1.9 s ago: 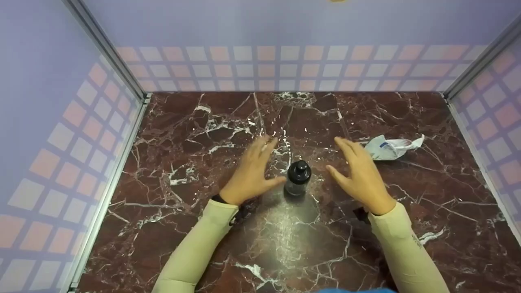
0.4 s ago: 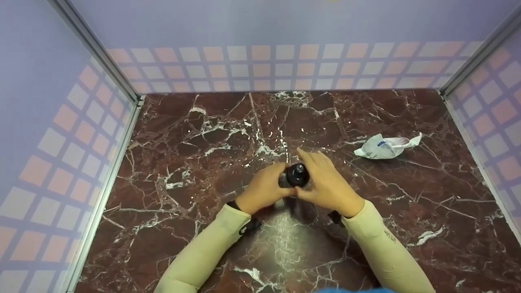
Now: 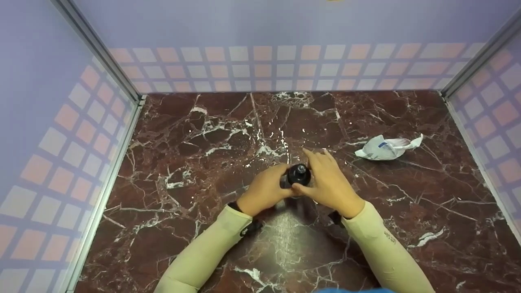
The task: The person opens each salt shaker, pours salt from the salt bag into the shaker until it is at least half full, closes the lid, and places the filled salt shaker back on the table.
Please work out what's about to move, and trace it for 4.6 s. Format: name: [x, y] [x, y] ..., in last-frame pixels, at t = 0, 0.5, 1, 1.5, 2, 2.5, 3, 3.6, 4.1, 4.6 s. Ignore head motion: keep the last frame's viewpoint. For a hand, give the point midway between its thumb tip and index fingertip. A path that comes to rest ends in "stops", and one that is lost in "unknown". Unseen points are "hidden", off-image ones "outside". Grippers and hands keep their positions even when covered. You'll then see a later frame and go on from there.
black salt shaker lid: [299, 174] [298, 175] [299, 174] [298, 174] [299, 173] [299, 174] [310, 169] [368, 190] stops
right hand: [296, 163] [298, 166] [296, 162] [297, 165] [296, 161] [296, 162] [306, 160] [363, 182] [363, 187] [362, 188]

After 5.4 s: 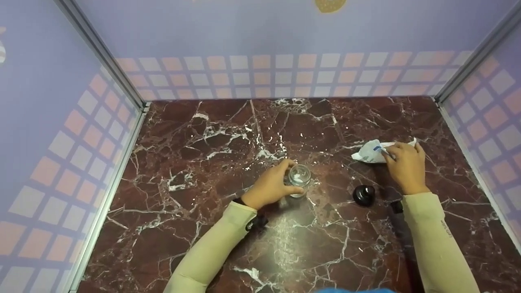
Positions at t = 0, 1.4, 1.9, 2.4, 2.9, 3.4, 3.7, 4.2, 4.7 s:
white plastic salt bag: [381, 151] [331, 158] [316, 169] [309, 176] [309, 179] [310, 179] [313, 178] [320, 180] [326, 182]
left hand: [297, 175] [294, 167] [296, 154] [305, 160] [308, 165] [311, 163] [310, 162] [309, 164] [319, 169]
right hand: [379, 147] [332, 145] [319, 154] [312, 162] [313, 163] [314, 167] [324, 169] [338, 169] [340, 165]

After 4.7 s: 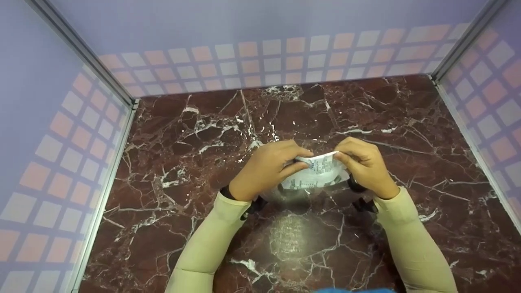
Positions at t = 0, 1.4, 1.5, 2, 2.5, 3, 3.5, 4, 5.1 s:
white plastic salt bag: [314, 172] [322, 154] [323, 153] [332, 156] [332, 156] [335, 149] [331, 144] stops
left hand: [308, 158] [307, 144] [307, 145] [308, 154] [305, 158] [303, 154] [299, 152] [298, 154] [294, 155]
right hand: [330, 152] [344, 161] [347, 158] [361, 157] [363, 156] [368, 147] [364, 136] [365, 137] [362, 133]

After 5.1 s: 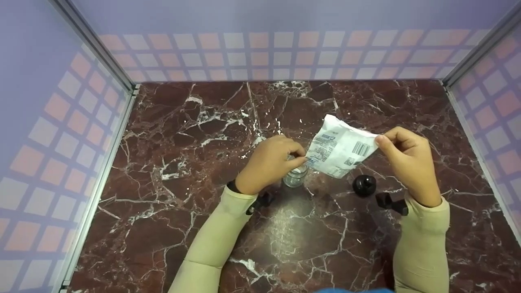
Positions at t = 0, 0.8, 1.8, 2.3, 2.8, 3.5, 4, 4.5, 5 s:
right hand: [376, 139] [373, 129] stops

